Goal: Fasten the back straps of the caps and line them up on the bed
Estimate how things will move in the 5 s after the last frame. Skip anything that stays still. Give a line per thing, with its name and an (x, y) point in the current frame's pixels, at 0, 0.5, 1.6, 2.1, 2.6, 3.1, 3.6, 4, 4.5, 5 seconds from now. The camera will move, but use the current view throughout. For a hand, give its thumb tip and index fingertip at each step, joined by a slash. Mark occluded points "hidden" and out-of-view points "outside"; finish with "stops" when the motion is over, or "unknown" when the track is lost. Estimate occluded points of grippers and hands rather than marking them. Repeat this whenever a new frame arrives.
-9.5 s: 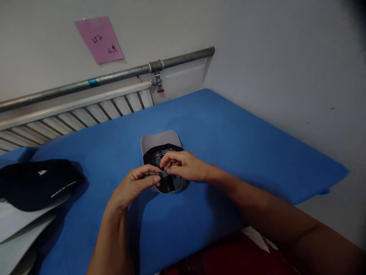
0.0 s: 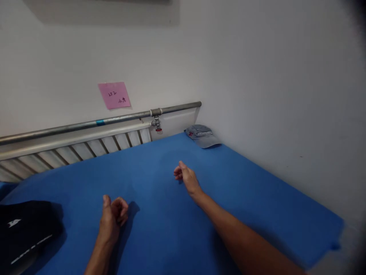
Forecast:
black baseball cap: (27, 233) (27, 233) (41, 197) (143, 203) (138, 224) (148, 211) (146, 215) (138, 230) (112, 254) (120, 239)
left hand: (108, 193)/(126, 208) (100, 195)/(117, 213) (56, 221)/(52, 225) (90, 213)/(91, 208) (97, 206)/(96, 201) (134, 210)/(135, 200) (143, 225)/(143, 219) (138, 225)/(142, 221) (127, 230)/(131, 226) (120, 228)/(121, 224)
right hand: (180, 161)/(175, 173) (186, 159)/(181, 177) (158, 194)/(156, 195) (168, 177)/(166, 183) (165, 197)/(156, 185) (170, 190)/(165, 183) (184, 201)/(176, 196) (193, 236)/(184, 247) (161, 252)/(141, 256) (134, 219)/(135, 224)

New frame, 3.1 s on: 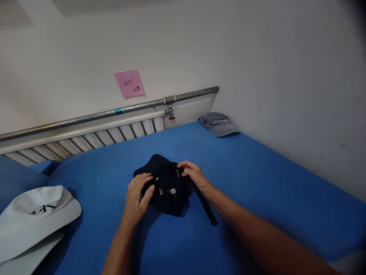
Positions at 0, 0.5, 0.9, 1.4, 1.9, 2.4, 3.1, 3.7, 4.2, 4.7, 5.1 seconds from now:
black baseball cap: (165, 186) (163, 189) (158, 197) (140, 207) (144, 200) (152, 193) (155, 193) (156, 193) (157, 195) stops
left hand: (152, 187)/(152, 179) (160, 199)/(159, 195) (156, 198)/(159, 195) (147, 200)/(150, 197) (141, 198)/(142, 195) (147, 196)/(145, 195) (149, 197)/(148, 197) (153, 197)/(151, 197) (154, 197)/(153, 196) (156, 199)/(153, 197) (154, 203)/(152, 199)
right hand: (183, 173)/(179, 167) (197, 182)/(190, 178) (205, 211)/(197, 216) (177, 216)/(160, 217) (153, 192)/(154, 196) (157, 195)/(154, 200) (157, 197)/(157, 203) (157, 199)/(157, 204) (159, 198)/(160, 193) (162, 203)/(160, 195) (163, 208)/(160, 197)

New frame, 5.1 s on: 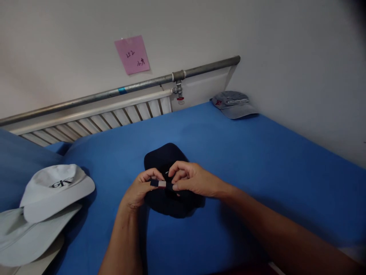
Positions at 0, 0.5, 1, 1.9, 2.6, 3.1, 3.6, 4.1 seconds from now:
left hand: (164, 184)/(161, 180) (167, 187)/(164, 184) (169, 187)/(165, 185) (164, 178)/(163, 179) (154, 194)/(151, 193) (158, 191)/(153, 196) stops
right hand: (173, 189)/(170, 178) (172, 188)/(169, 181) (175, 190)/(169, 183) (174, 189)/(171, 181) (173, 190)/(172, 187) (168, 199)/(162, 193) (166, 198)/(162, 188) (163, 192)/(170, 197)

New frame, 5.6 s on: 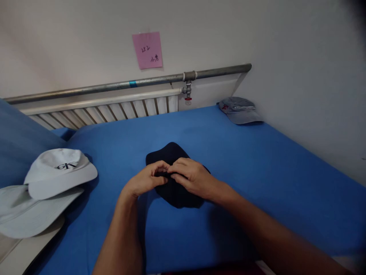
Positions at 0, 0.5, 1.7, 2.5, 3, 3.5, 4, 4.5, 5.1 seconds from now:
left hand: (169, 181)/(172, 174) (165, 173)/(171, 167) (172, 175)/(172, 165) (172, 174)/(171, 167) (170, 171)/(169, 164) (170, 173)/(170, 166) (173, 174)/(171, 168) (171, 175)/(169, 168) (173, 180)/(176, 178)
right hand: (174, 174)/(167, 173) (174, 175)/(168, 177) (178, 177)/(182, 181) (175, 176)/(178, 179) (179, 173)/(175, 167) (177, 173)/(176, 171) (177, 175)/(177, 174) (183, 178)/(177, 169) (190, 172)/(183, 174)

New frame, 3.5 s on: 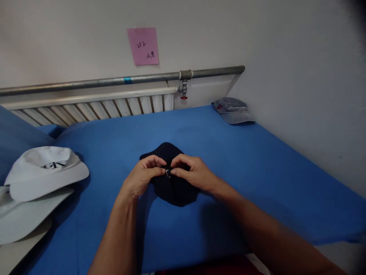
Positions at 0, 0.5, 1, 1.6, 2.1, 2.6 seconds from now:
left hand: (166, 171)/(165, 164) (168, 172)/(166, 166) (166, 173)/(165, 166) (168, 178)/(172, 176) (177, 178)/(177, 183) (166, 177)/(167, 182)
right hand: (173, 171)/(172, 169) (172, 173)/(173, 172) (179, 176)/(173, 167) (186, 169)/(179, 172) (182, 172)/(178, 171) (196, 168)/(193, 168)

